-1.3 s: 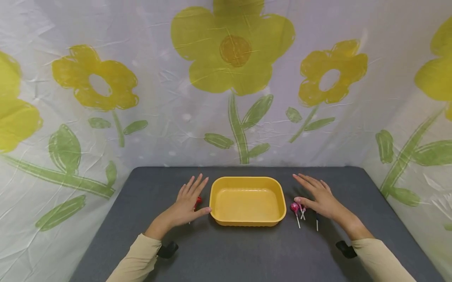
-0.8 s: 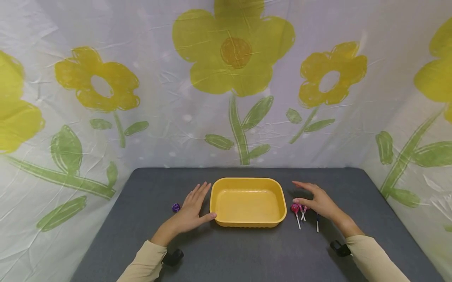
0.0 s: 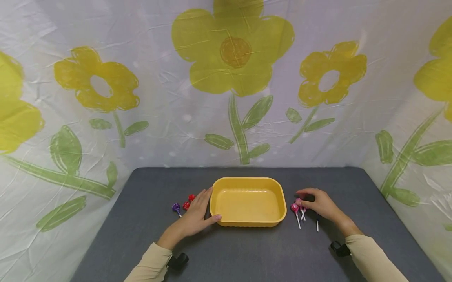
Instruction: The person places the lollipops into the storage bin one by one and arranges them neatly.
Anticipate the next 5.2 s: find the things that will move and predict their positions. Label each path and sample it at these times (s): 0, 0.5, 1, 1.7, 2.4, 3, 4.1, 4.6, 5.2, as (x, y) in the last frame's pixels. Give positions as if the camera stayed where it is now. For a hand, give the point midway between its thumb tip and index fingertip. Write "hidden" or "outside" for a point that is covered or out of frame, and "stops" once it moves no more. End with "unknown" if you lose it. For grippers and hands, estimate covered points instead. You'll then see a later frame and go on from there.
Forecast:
dark pink lollipop: (295, 211) (295, 211) (295, 211) (295, 211) (294, 209) (296, 203) (289, 186) (274, 183) (256, 177)
right hand: (292, 197) (291, 199) (291, 199) (288, 207) (288, 206) (288, 200) (280, 182) (266, 179) (249, 173)

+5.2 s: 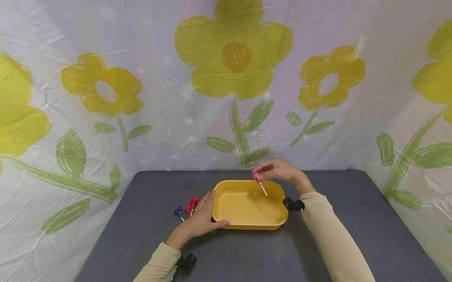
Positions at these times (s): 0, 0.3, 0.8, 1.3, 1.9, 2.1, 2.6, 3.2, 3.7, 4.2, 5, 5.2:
dark pink lollipop: (258, 179) (250, 179) (239, 183) (233, 187) (230, 192) (230, 193) (229, 194) (228, 198) (226, 200) (225, 200) stops
right hand: (251, 175) (243, 174) (234, 179) (230, 183) (227, 188) (226, 188) (225, 189) (224, 193) (222, 195) (221, 196) stops

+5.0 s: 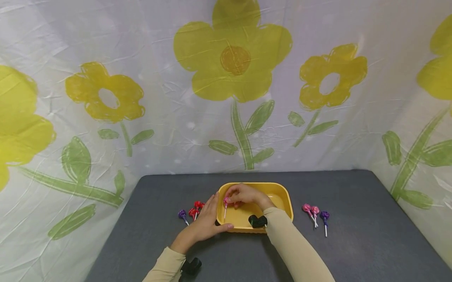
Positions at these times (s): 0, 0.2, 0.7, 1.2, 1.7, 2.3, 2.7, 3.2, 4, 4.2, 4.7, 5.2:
right hand: (222, 200) (222, 200) (222, 201) (221, 201) (221, 201) (221, 201) (222, 199) (224, 196) (239, 189) (247, 190) (268, 191) (291, 196)

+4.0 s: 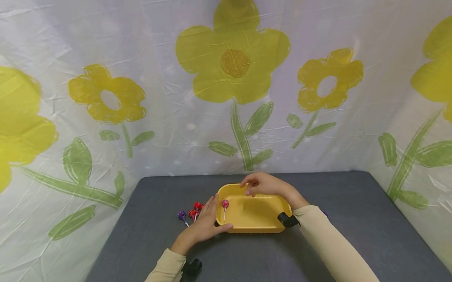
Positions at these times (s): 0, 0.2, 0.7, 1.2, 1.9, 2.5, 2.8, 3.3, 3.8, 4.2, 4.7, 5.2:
right hand: (239, 190) (247, 191) (267, 191) (290, 197) (304, 199) (306, 203) (306, 206) stops

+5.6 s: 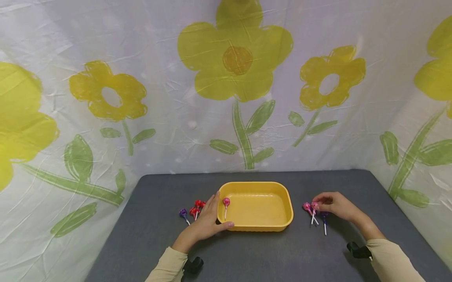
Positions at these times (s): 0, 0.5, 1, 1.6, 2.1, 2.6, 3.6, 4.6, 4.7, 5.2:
light pink lollipop: (314, 208) (313, 203) (308, 194) (293, 187) (279, 184) (263, 182) (243, 186) (239, 194) (239, 195) (239, 198)
right hand: (309, 204) (307, 198) (301, 190) (287, 183) (272, 179) (258, 176) (238, 182) (235, 188) (234, 189) (234, 193)

